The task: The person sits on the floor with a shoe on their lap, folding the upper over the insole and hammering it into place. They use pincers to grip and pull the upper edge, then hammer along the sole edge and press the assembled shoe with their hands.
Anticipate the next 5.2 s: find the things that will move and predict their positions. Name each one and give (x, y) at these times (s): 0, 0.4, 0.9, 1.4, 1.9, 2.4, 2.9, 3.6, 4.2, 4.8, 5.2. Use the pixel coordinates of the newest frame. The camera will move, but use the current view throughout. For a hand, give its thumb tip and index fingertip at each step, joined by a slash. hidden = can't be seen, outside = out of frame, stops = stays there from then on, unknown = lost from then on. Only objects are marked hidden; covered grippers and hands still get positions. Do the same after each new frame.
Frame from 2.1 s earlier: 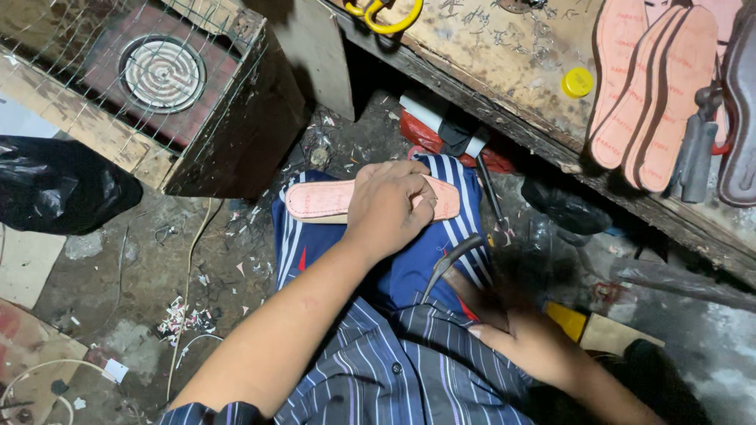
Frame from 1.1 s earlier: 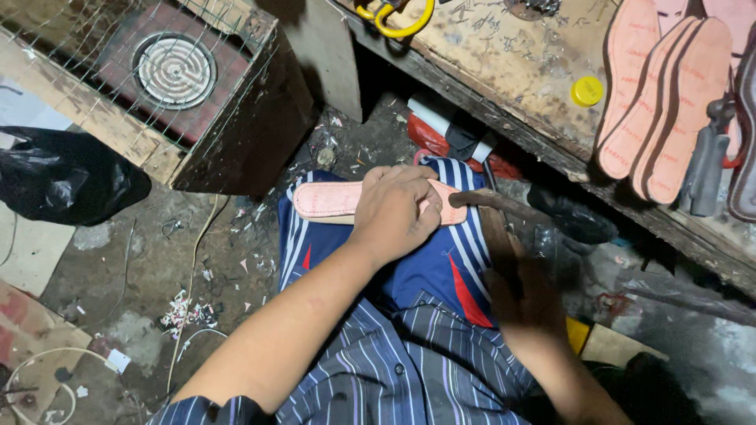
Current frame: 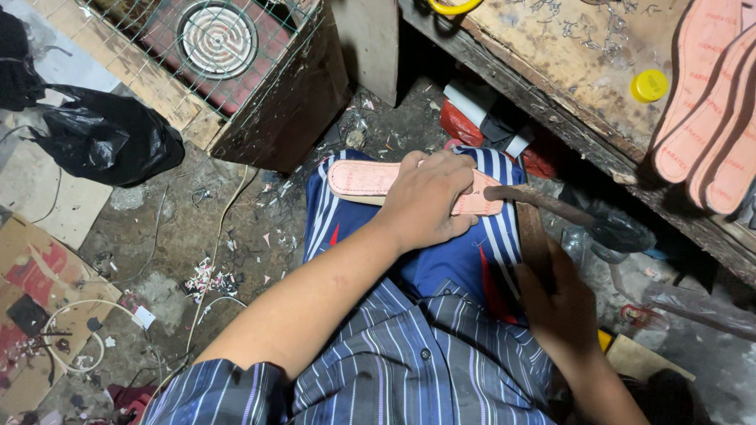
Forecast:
wooden shoe last with pink insole: (413, 187) (415, 188) (414, 192) (412, 193) (410, 185) (406, 183) (333, 189) (237, 62) outside outside outside
wooden-handled hammer: (532, 234) (566, 243) (533, 234) (456, 283) (475, 268) (687, 170) (739, 124) stops
left hand: (470, 225)/(465, 191) (470, 225)/(466, 191) (471, 225)/(465, 191) (462, 231)/(457, 200) (458, 222)/(456, 182) (451, 222)/(474, 162) (299, 163)/(330, 123) (151, 5)/(142, 10) outside (346, 142)/(344, 110) (366, 196)/(362, 173)
right hand: (523, 269)/(541, 236) (530, 268)/(544, 248) (522, 279)/(525, 275) (456, 309)/(463, 270) (468, 292)/(493, 248) (673, 214)/(695, 208) (713, 158)/(700, 179) (505, 220)/(517, 208) (507, 203)/(521, 196) (525, 214)/(541, 206) (528, 253)/(532, 230)

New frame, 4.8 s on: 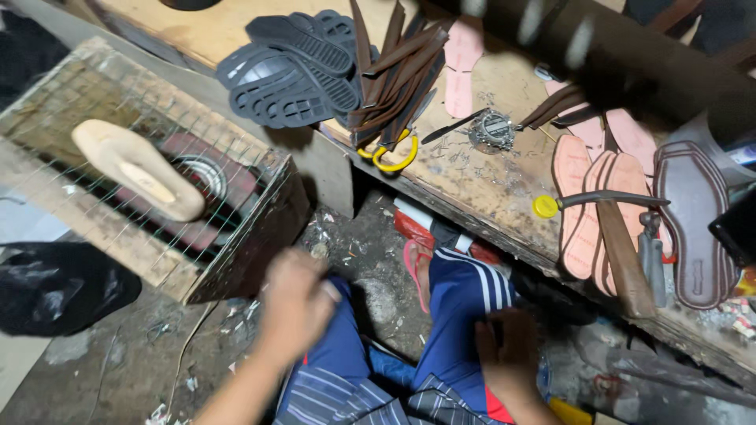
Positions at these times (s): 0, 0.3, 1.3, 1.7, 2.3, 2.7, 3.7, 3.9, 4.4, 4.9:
stack of black shoe uppers: hidden hidden outside outside outside (206, 223) (280, 363) (291, 364) (264, 357) (265, 347)
left hand: (319, 289)/(315, 262) (339, 330)/(333, 308) (254, 108)/(248, 83) unknown
right hand: (481, 326)/(493, 318) (492, 368)/(490, 345) (413, 303)/(416, 283) (395, 280)/(400, 265) (382, 293)/(389, 279) (368, 280)/(362, 264) outside/(357, 384) (349, 424)/(351, 381) (350, 424)/(356, 396) (472, 349)/(471, 329)

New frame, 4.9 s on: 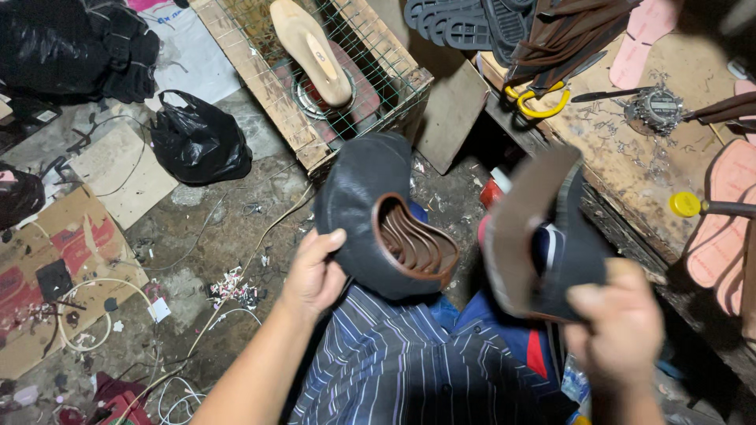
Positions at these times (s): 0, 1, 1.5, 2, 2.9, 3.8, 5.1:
stack of black shoe uppers: (378, 218) outside outside stops
black shoe upper with brown trim: (549, 242) (525, 273) (528, 208) (310, 138) hidden (329, 97) (334, 83)
left hand: (343, 234)/(354, 214) outside (507, 260)/(490, 187) (288, 193)/(264, 190) (284, 107)/(288, 107) (287, 103)/(297, 101) (297, 98)/(307, 103)
right hand: (573, 289)/(578, 272) (600, 284)/(575, 306) (516, 253)/(517, 229) (515, 249)/(525, 222) (558, 253)/(577, 237) stops

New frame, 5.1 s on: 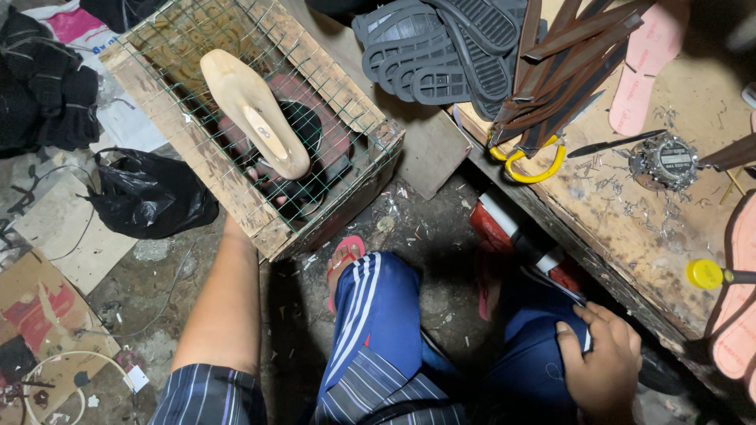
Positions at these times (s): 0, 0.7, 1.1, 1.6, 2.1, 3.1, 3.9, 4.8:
wooden shoe last with pink insole: (254, 113) (254, 113) (254, 113) (254, 113) (245, 110) (467, 400) outside outside
black shoe upper with brown trim: (289, 136) (222, 213) (264, 277) (454, 367) (568, 402) outside (503, 395) (455, 363)
left hand: (247, 160)/(261, 162) (207, 210)/(221, 209) (209, 330)/(210, 290) (346, 349)/(340, 288) (286, 129)/(233, 117) (412, 387)/(435, 343) (390, 384)/(379, 322) (360, 354)/(360, 319)
right hand: (561, 328)/(578, 309) (550, 326)/(568, 304) (474, 352)/(491, 312) (538, 396)/(529, 359) outside/(624, 409) outside (607, 411)/(598, 399) (600, 408)/(580, 393)

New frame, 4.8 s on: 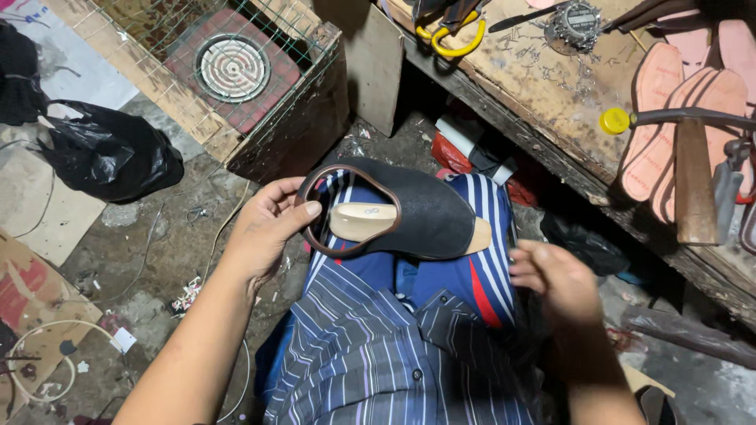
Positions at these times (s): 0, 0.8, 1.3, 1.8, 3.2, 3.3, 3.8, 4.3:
wooden shoe last with pink insole: (384, 223) (408, 224) (419, 224) (420, 220) (418, 225) (433, 240) (423, 285) (419, 259)
black shoe upper with brown trim: (402, 213) (430, 235) (446, 230) (446, 228) (449, 234) (463, 238) (444, 225) (432, 205)
left hand: (314, 208)/(314, 186) (336, 217)/(337, 207) (345, 209)/(356, 199) (361, 204)/(364, 199) (348, 220)/(357, 208) (361, 243)/(379, 221) (463, 177)/(449, 163) (443, 144)/(432, 149)
right hand: (539, 253)/(523, 248) (493, 231)/(497, 233) (514, 234)/(518, 234) (515, 231)/(519, 231) (524, 225)/(526, 226) (546, 210)/(544, 206) (462, 134)/(460, 125) (448, 105)/(442, 97)

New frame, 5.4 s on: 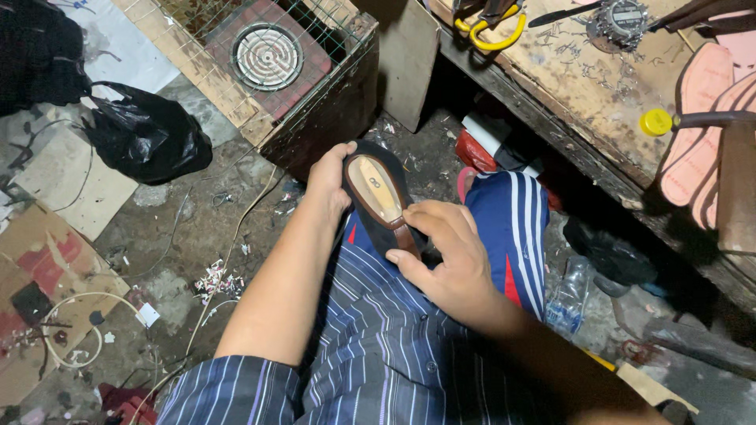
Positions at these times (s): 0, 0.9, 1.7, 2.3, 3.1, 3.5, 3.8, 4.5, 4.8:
wooden shoe last with pink insole: (377, 191) (377, 197) (456, 215) (467, 241) (442, 215) (402, 161) (396, 157) (412, 191) (417, 198)
black shoe upper with brown trim: (384, 207) (362, 134) (473, 199) (481, 230) (458, 213) (415, 151) (408, 145) (467, 223) (480, 240)
grey-handled pincers: outside outside outside outside outside outside (725, 197) (518, 277) (537, 292)
left hand: (354, 142)/(359, 145) (375, 132)/(351, 125) (472, 221)/(465, 183) (480, 234)/(477, 209) (442, 203)/(443, 169) (401, 141)/(404, 98) (399, 142)/(400, 94) (466, 235)/(495, 192) (473, 251)/(508, 219)
right hand: (394, 256)/(409, 215) (412, 188)/(419, 121) (487, 198)/(513, 150) (500, 188)/(493, 189) (667, 179)/(692, 172) outside outside (534, 293)/(503, 283) (538, 310)/(513, 297)

